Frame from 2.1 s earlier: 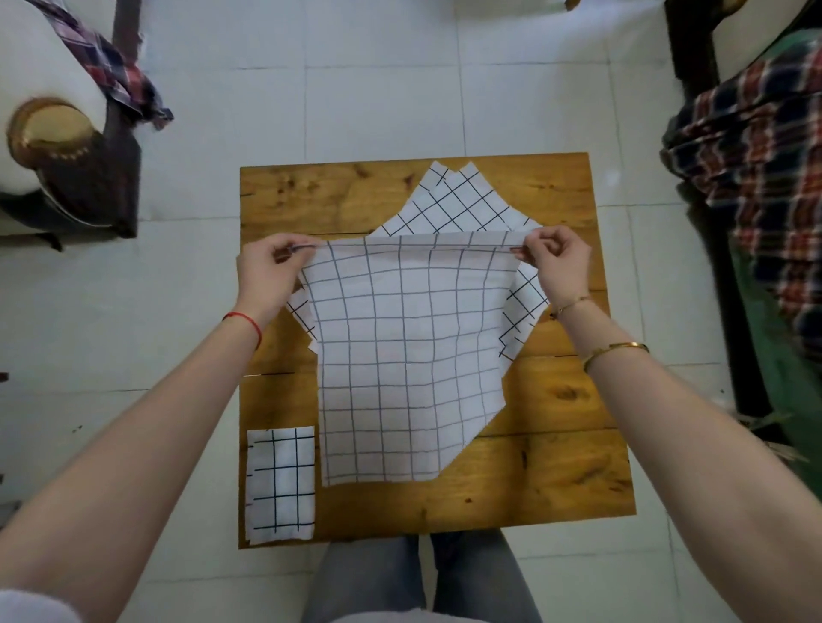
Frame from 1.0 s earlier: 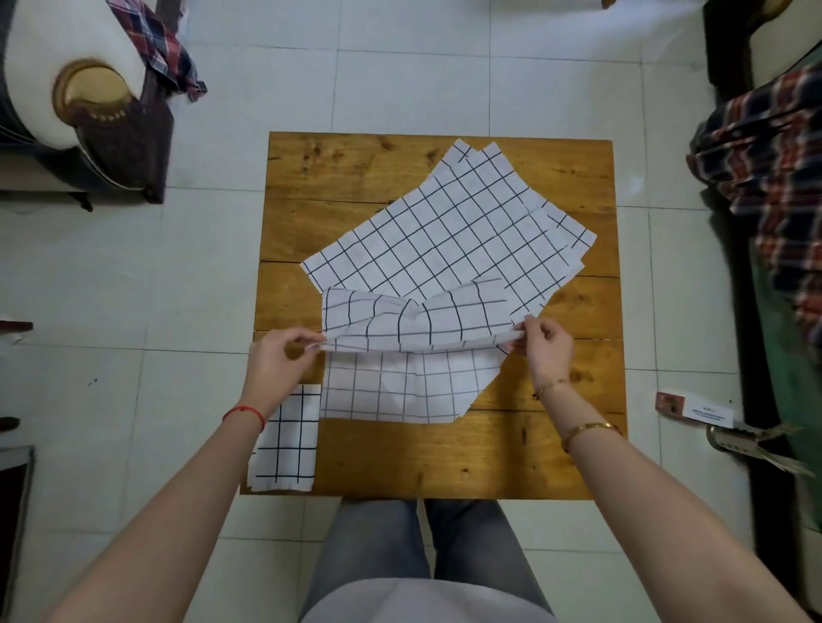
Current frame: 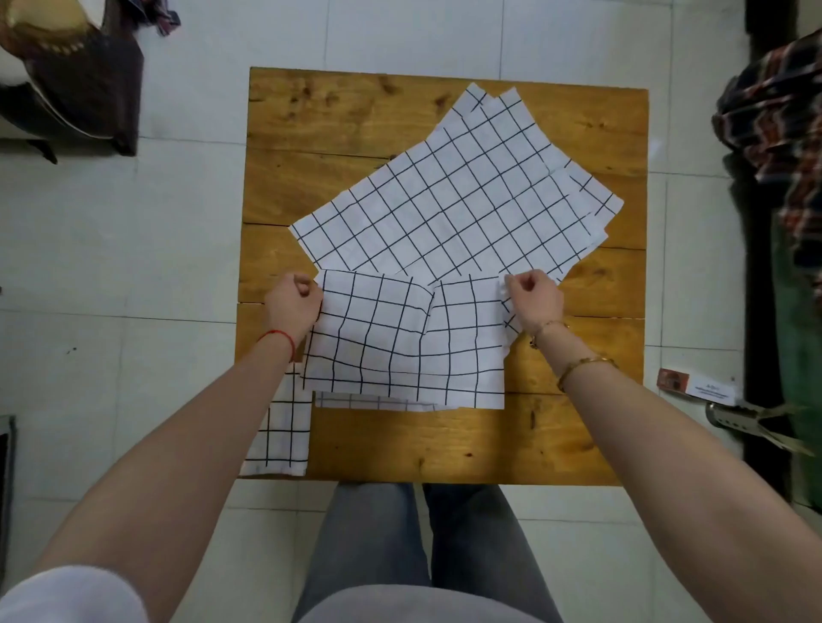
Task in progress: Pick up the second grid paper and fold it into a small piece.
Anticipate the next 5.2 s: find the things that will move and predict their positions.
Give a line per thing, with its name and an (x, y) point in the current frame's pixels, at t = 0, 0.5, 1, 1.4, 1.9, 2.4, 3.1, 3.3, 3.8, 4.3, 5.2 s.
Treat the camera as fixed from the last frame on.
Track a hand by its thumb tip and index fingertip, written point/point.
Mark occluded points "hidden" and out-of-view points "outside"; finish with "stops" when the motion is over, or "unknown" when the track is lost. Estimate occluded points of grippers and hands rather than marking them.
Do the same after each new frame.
white grid-patterned sheet: (408, 339) (412, 339) (419, 317) (429, 315) (448, 322) (455, 316) (466, 349) (454, 336) (444, 329) stops
left hand: (317, 286)/(309, 279) (331, 268)/(322, 268) (324, 251)/(317, 249) (342, 274)/(329, 248) (349, 297)/(337, 288) (335, 306)/(325, 299) (347, 277)/(333, 269) (352, 279)/(342, 266) (362, 286)/(353, 251) (376, 300)/(366, 254) (366, 303)/(355, 260)
right hand: (510, 274)/(513, 284) (493, 260)/(494, 270) (520, 243)/(521, 253) (520, 250)/(528, 246) (552, 263)/(551, 245) (605, 278)/(608, 279) (610, 282)/(612, 279) (583, 287)/(578, 272) (510, 275)/(513, 252) (394, 293)/(391, 257) (514, 285)/(531, 256)

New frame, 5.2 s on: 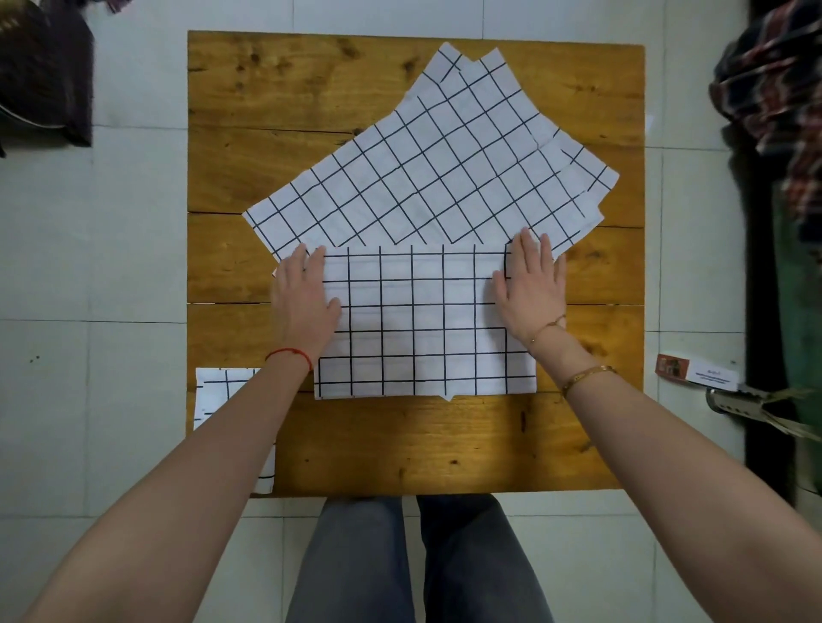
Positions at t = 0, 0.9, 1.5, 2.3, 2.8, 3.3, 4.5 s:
white grid-patterned sheet: (426, 321) (424, 321) (414, 319) (441, 317) stops
left hand: (334, 297)/(319, 249) (334, 326)/(312, 321) (365, 320)/(354, 291) (407, 334)/(409, 294) (388, 338)/(398, 296) (384, 300)/(390, 249) (371, 365)/(390, 318)
right hand: (500, 271)/(518, 237) (440, 340)/(430, 301) (400, 351)/(392, 305) (496, 295)/(494, 305) (487, 288)/(494, 264) (412, 287)/(407, 247) (429, 294)/(420, 257)

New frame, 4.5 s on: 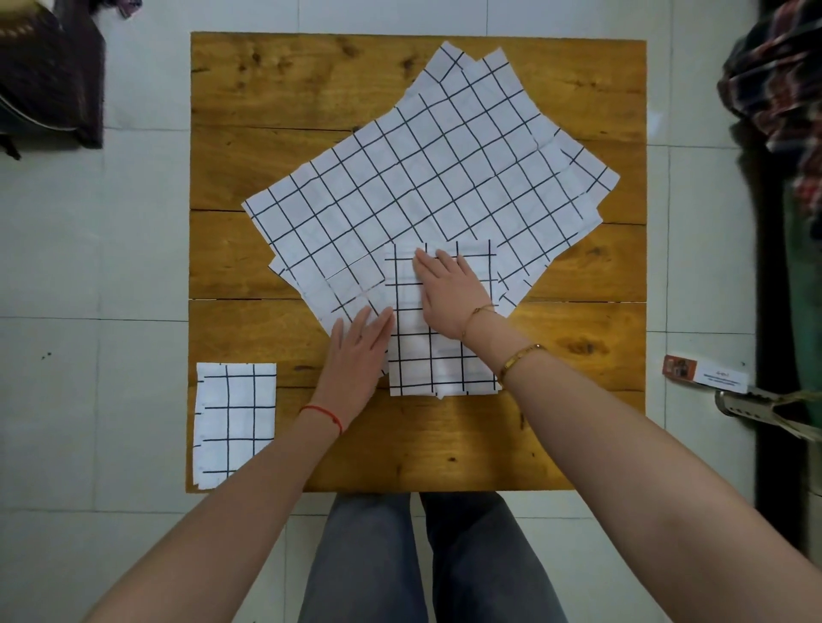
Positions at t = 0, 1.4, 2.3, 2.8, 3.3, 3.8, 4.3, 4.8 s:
white grid-patterned sheet: (442, 319) (442, 317) (431, 335) stops
left hand: (368, 361)/(387, 314) (393, 316)/(382, 307) (369, 313)/(376, 306) (370, 330)/(377, 305) (383, 363)/(370, 310) (387, 364)/(372, 309) (367, 418)/(373, 376) (367, 413)/(376, 369)
right hand: (426, 291)/(417, 253) (481, 304)/(498, 312) (496, 306)/(482, 306) (485, 304)/(473, 296) (400, 352)/(394, 311) (470, 331)/(479, 296) (403, 396)/(397, 364) (484, 397)/(478, 365)

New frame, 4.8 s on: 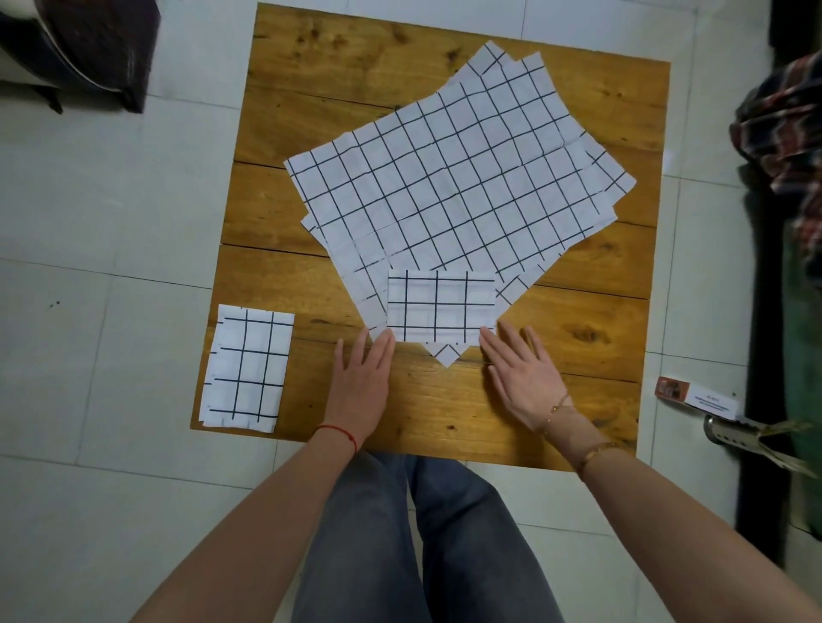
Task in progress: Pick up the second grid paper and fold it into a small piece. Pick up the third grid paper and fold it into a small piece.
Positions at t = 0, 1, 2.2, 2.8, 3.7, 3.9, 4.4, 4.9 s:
white grid-patterned sheet: (442, 307) (440, 317) (319, 375) (320, 382) stops
white grid-patterned sheet: (448, 179) (448, 179) (448, 179) (448, 179) (467, 188) (487, 178) (502, 174) (500, 177)
white grid-patterned sheet: (466, 200) (466, 200) (466, 200) (466, 200) (480, 199) (492, 191) (505, 185) (498, 189)
left hand: (377, 371)/(390, 331) (391, 326)/(385, 322) (287, 373)/(279, 349) (280, 384)/(273, 360) (355, 292)/(365, 257) (378, 281)/(388, 241) (383, 254)/(398, 222) (377, 245)/(384, 228)
right hand: (490, 368)/(486, 340) (456, 286)/(452, 283) (356, 381)/(359, 380) (361, 389)/(361, 390) (450, 306)/(457, 278) (490, 292)/(494, 268) (519, 307)/(532, 283) (528, 295)/(529, 295)

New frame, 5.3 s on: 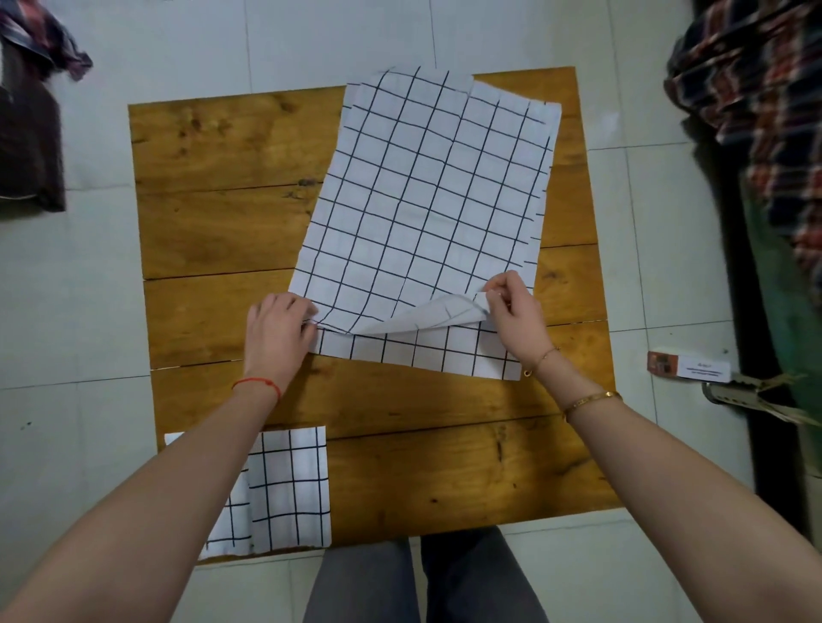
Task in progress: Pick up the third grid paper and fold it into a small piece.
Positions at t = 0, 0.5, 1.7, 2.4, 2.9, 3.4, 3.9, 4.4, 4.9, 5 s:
white grid-patterned sheet: (424, 212) (420, 216) (356, 309) (377, 460) outside outside (365, 390) (350, 306) (365, 306) (369, 313)
left hand: (310, 322)/(311, 310) (303, 297)/(302, 301) (244, 357)/(246, 345) (85, 488)/(87, 447) unknown
right hand: (493, 292)/(486, 293) (435, 346)/(452, 316) (462, 391)/(457, 332) (445, 388)/(444, 329) (760, 415)/(766, 383) outside (565, 108)/(584, 118) (516, 117)/(503, 120) (520, 192)/(506, 198) (523, 224)/(510, 228)

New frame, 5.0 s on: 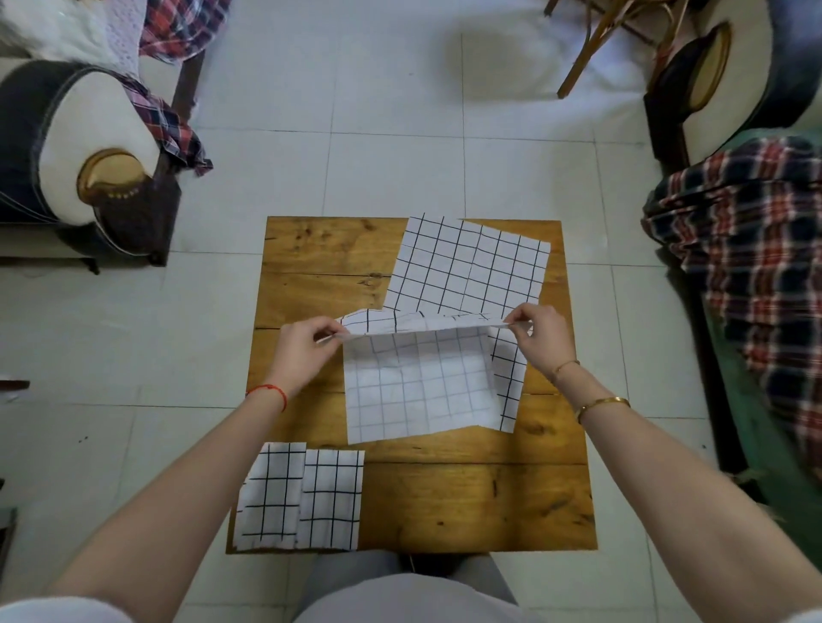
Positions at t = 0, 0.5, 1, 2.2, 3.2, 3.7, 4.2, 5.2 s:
left hand: (345, 337)/(350, 334) (352, 430)/(364, 423) (334, 367)/(336, 372) (343, 330)/(346, 342) (386, 358)/(376, 324) (388, 364)/(376, 325) (389, 364)/(377, 325) (365, 374)/(348, 372)
right hand: (514, 322)/(506, 324) (515, 398)/(501, 393) (485, 371)/(491, 367) (491, 314)/(493, 319) (408, 351)/(402, 327) (427, 350)/(425, 329) (477, 334)/(479, 321) (439, 388)/(431, 360)

